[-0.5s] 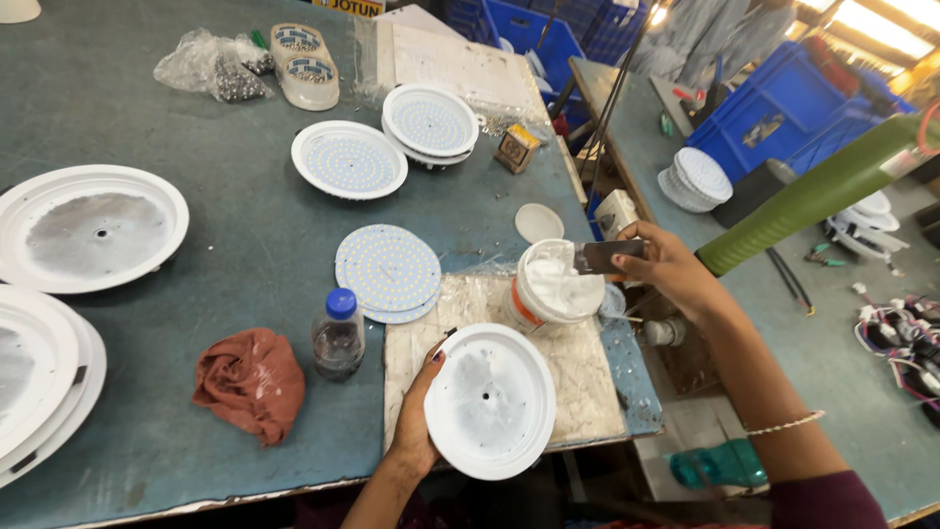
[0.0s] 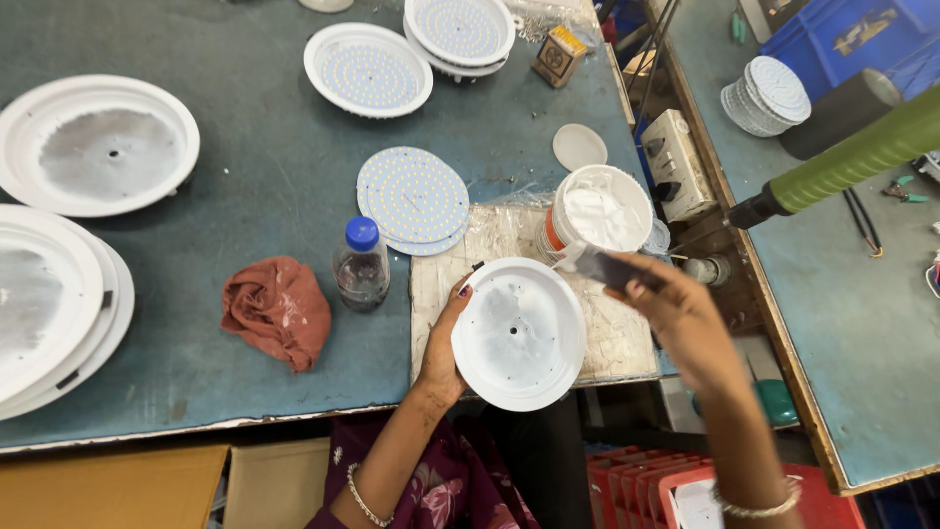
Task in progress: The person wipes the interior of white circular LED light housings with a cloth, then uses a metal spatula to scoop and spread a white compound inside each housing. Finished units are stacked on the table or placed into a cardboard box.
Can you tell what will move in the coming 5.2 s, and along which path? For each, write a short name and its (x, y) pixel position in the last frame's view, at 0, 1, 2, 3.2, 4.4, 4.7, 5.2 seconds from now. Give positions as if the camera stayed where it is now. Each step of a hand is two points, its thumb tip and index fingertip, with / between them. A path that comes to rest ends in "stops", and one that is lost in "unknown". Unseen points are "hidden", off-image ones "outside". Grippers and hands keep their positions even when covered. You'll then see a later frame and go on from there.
white circular LED housing: (517, 334) (516, 335) (556, 367) (557, 348) (529, 337) stops
flat metal spatula: (608, 269) (531, 340) (583, 327) (570, 361) (529, 375) (530, 306) (542, 316)
left hand: (463, 293)/(485, 273) (464, 295)/(481, 272) (550, 345)/(538, 298) (549, 295)/(547, 276) (492, 293)/(503, 272) (489, 292)/(504, 274) (484, 289)/(501, 269)
right hand: (627, 290)/(610, 262) (527, 389)/(526, 350) (571, 327)/(571, 327) (588, 379)/(575, 350) (544, 395)/(534, 369) (544, 317)/(526, 295) (552, 330)/(534, 312)

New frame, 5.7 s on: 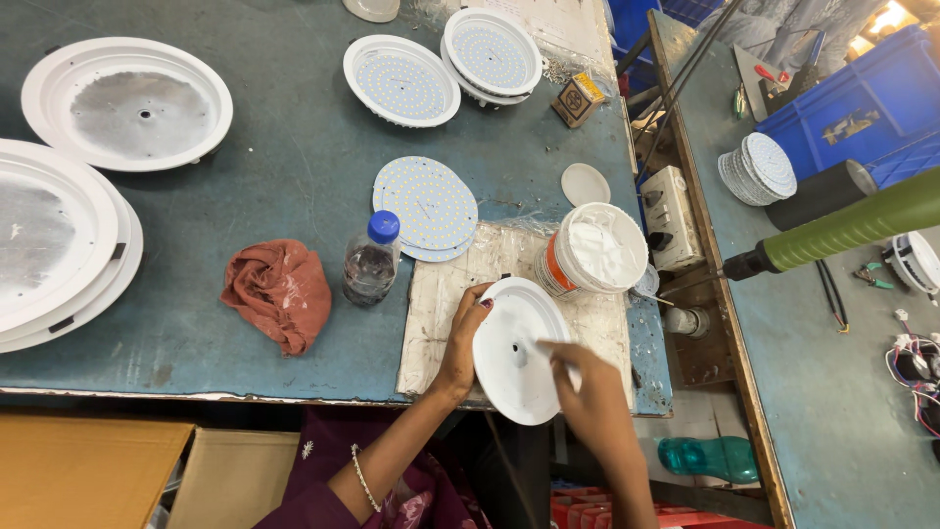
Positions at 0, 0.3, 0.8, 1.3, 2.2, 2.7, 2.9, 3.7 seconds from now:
flat metal spatula: (546, 354) (536, 382) (525, 384) (531, 382) (548, 313) (573, 348) (582, 339) (587, 335)
right hand: (553, 365)/(541, 346) (545, 386)/(535, 369) (540, 393)/(527, 373) (529, 395)/(532, 348) (539, 319)/(539, 306) (567, 362)/(559, 344) (580, 345)/(573, 339) (583, 342)/(575, 334)

